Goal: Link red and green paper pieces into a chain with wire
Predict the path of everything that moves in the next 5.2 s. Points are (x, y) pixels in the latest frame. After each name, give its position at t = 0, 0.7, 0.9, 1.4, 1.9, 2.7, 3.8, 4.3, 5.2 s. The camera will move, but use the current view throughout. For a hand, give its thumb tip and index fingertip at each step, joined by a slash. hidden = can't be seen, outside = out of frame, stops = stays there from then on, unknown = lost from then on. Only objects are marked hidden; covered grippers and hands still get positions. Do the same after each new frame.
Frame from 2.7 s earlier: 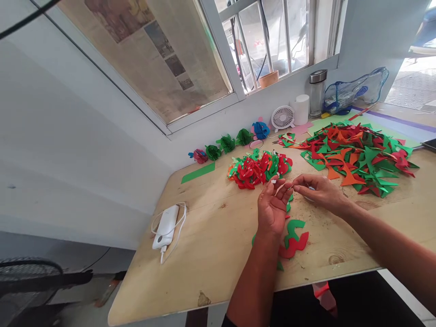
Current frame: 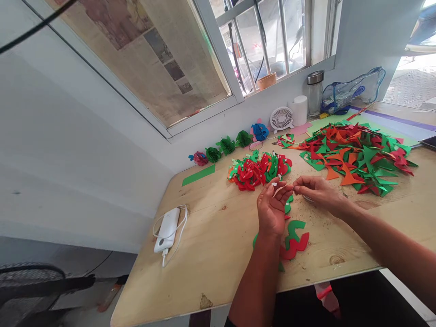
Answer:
small white tape piece: (275, 184) (285, 186) (289, 188) (294, 190) (292, 188) hidden hidden hidden hidden
left hand: (273, 186)/(278, 181) (283, 187)/(287, 181) (287, 188)/(291, 182) (293, 190)/(297, 185) (290, 189)/(293, 184) (265, 185)/(273, 179) (257, 184)/(270, 177) (261, 184)/(270, 175) (263, 184)/(269, 177)
right hand: (293, 188)/(291, 192) (296, 184)/(295, 187) (298, 180)/(297, 184) (297, 181)/(298, 186) (299, 176)/(302, 182) (294, 185)/(294, 183) (297, 185)/(291, 173) (298, 184)/(292, 173) (299, 183)/(296, 171)

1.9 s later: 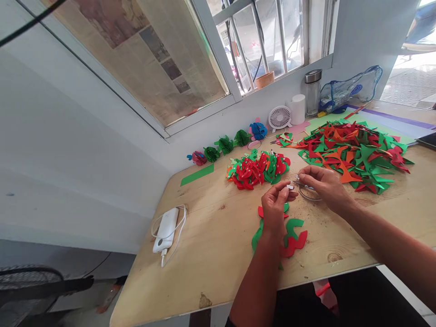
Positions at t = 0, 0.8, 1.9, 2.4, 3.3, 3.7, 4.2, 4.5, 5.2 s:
small white tape piece: (290, 187) hidden hidden hidden hidden (275, 182) (281, 183) (286, 184) (267, 179)
left hand: (288, 187)/(291, 183) (263, 184)/(272, 178) (255, 183)/(268, 176) (259, 183)/(268, 174) (261, 183)/(267, 176) (274, 184)/(277, 178) (279, 185)/(282, 178) (285, 185)/(286, 177) (268, 183)/(273, 180)
right hand: (297, 175)/(300, 181) (292, 184)/(292, 181) (295, 183)/(289, 172) (296, 183)/(290, 172) (297, 182)/(294, 170) (293, 181)/(293, 170) (293, 181)/(293, 170) (293, 182)/(293, 171) (296, 178)/(295, 171)

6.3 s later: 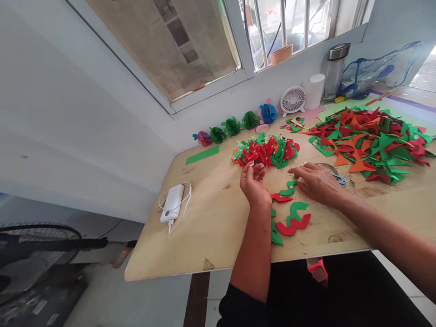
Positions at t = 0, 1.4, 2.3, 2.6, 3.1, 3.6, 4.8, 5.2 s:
green wavy paper piece: (290, 188) (290, 188) (290, 188) (292, 187) (293, 187) (297, 173) (298, 163) (299, 162)
small white tape piece: (251, 163) (268, 163) (272, 164) (274, 164) (273, 164) (278, 162) (300, 169) (301, 169)
left hand: (251, 168)/(252, 163) (267, 166)/(269, 163) (271, 166)/(273, 164) (273, 166)/(275, 164) (271, 166)/(273, 164) (276, 162)/(287, 167) (298, 170)/(305, 181) (298, 169)/(308, 181)
right hand: (301, 181)/(289, 174) (303, 174)/(295, 165) (299, 177)/(290, 168) (296, 179)/(289, 171) (295, 179)/(287, 170) (302, 167)/(300, 154) (301, 156)/(301, 144) (304, 153)/(302, 142)

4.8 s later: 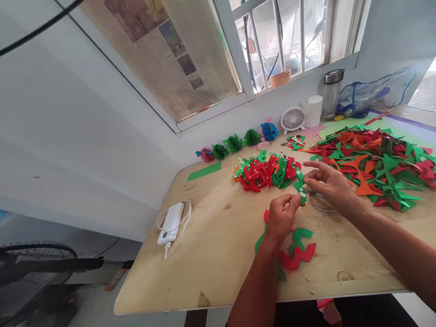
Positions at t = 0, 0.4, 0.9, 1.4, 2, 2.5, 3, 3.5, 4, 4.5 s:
green wavy paper piece: (300, 186) (301, 185) (284, 182) (283, 182) (285, 183) (288, 181) stops
small white tape piece: (302, 193) (303, 193) (282, 186) (280, 185) (283, 187) (284, 187) (286, 189) stops
left hand: (300, 195)/(308, 206) (300, 194)/(311, 207) (281, 186)/(293, 190) (278, 186)/(287, 190) (282, 187)/(290, 191) (282, 188)/(288, 194) (286, 189)/(293, 196) (286, 189)/(293, 196) stops
right hand: (302, 180)/(301, 166) (305, 177)/(303, 165) (301, 187)/(293, 179) (296, 189)/(291, 186) (296, 190)/(293, 194) (298, 186)/(297, 192) (295, 190)/(295, 196) stops

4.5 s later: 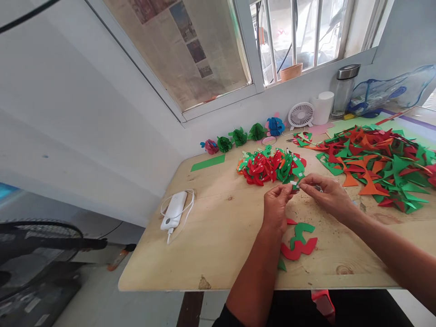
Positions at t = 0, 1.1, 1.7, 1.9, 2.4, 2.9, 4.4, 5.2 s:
right hand: (300, 184)/(300, 190) (300, 185)/(300, 191) (300, 185)/(300, 190) (301, 185)/(300, 189) (302, 185)/(301, 189) (301, 186)/(301, 190) (302, 185)/(297, 189) (307, 179)/(304, 181)

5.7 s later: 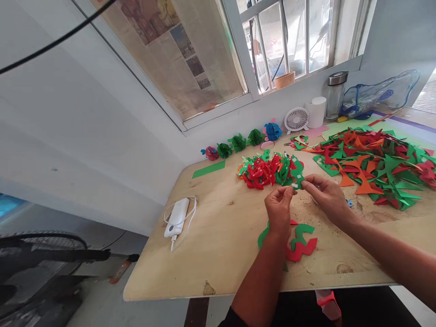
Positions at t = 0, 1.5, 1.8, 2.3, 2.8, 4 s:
green wavy paper piece: (297, 176) (290, 186) (290, 191) (290, 196) (295, 198) (299, 201)
small white tape piece: (294, 185) (283, 181) (288, 182) (289, 184) (296, 185) hidden
left hand: (293, 185)/(295, 191) (280, 183)/(284, 183) (286, 185)/(284, 180) (287, 184)/(287, 194) (295, 188)/(294, 192) (294, 189)/(294, 190)
right hand: (301, 182)/(301, 188) (296, 190)/(297, 195) (295, 193)/(297, 199) (297, 190)/(295, 193) (299, 185)/(300, 190) (300, 187)/(300, 192)

